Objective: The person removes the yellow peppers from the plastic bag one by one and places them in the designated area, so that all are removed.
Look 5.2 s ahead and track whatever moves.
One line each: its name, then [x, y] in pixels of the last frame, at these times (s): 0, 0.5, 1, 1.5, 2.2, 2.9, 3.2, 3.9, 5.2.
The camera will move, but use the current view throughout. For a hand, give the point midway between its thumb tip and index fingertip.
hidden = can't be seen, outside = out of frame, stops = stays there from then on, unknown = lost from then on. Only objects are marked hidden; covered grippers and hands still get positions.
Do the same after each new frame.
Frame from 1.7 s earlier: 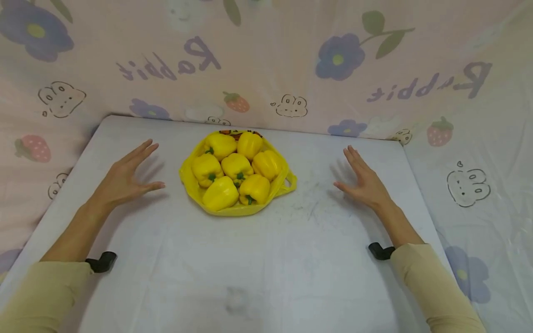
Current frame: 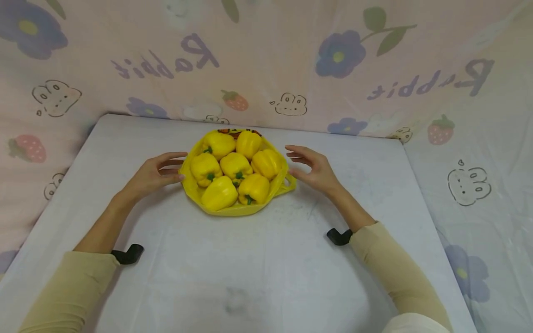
yellow bell pepper: [266, 163] [266, 163] [266, 163] [266, 163] [266, 164] [272, 154] [280, 148] [291, 139] [298, 135]
right hand: [291, 160] [281, 160] [273, 160] [269, 161] [269, 162] [277, 150] [285, 144] [297, 135] [304, 129]

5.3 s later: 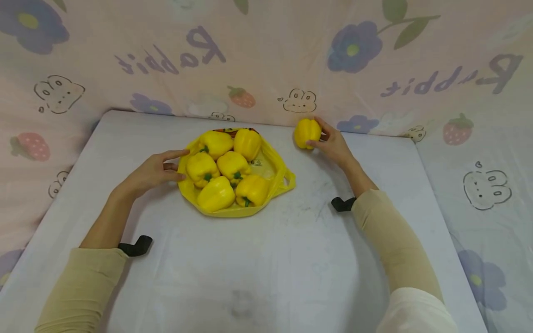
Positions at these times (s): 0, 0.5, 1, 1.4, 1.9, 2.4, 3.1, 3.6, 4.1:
right hand: [313, 127] [316, 131] [318, 130] [320, 128] [314, 124] [298, 128] [273, 134] [261, 136] [254, 139]

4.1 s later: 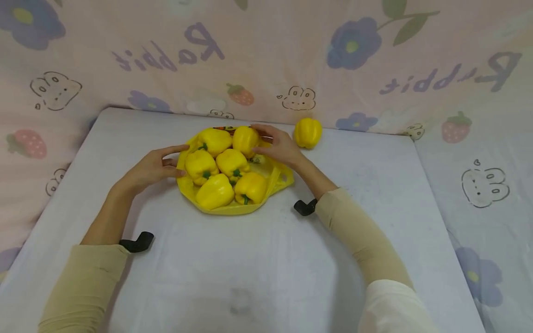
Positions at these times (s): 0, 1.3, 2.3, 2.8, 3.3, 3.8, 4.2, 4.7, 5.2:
yellow bell pepper: [246, 141] [245, 140] [256, 131] [271, 124] [285, 118] [299, 115] [308, 117] [320, 117] [331, 120]
right hand: [253, 137] [247, 139] [258, 129] [274, 122] [289, 115] [305, 114] [314, 115] [327, 115] [340, 117]

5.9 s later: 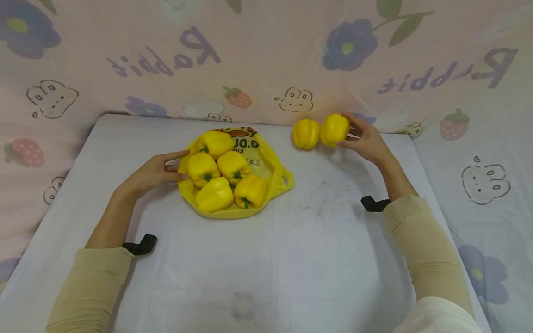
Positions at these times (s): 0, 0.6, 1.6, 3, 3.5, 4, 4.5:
right hand: [342, 127] [339, 134] [341, 130] [314, 143] [298, 160] [278, 176] [261, 186]

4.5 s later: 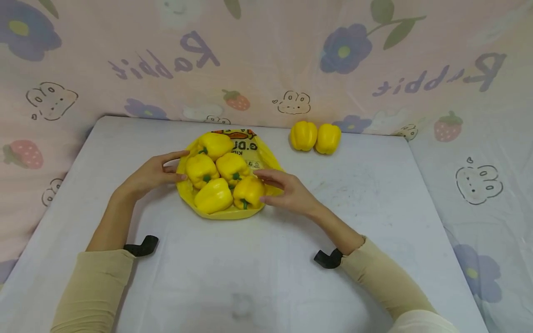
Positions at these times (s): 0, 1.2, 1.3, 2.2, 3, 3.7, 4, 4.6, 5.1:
yellow bell pepper: [248, 192] [248, 193] [248, 193] [254, 183] [277, 168] [299, 155] [307, 152] [324, 146] [338, 139]
right hand: [260, 187] [248, 190] [248, 190] [254, 181] [279, 165] [303, 152] [313, 148] [329, 143] [343, 136]

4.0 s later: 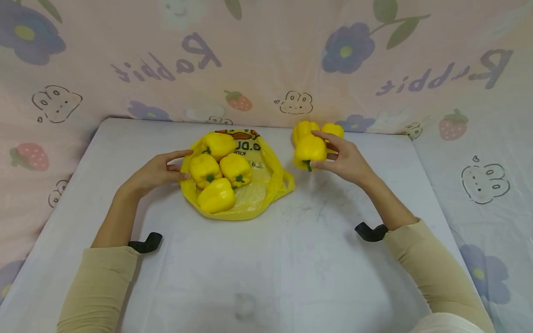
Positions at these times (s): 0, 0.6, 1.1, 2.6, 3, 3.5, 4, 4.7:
yellow bell pepper: [310, 152] [326, 146] [341, 139] [357, 142] stops
right hand: [315, 148] [332, 143] [346, 135] [362, 135] [361, 138] [360, 139] [361, 138] [355, 131]

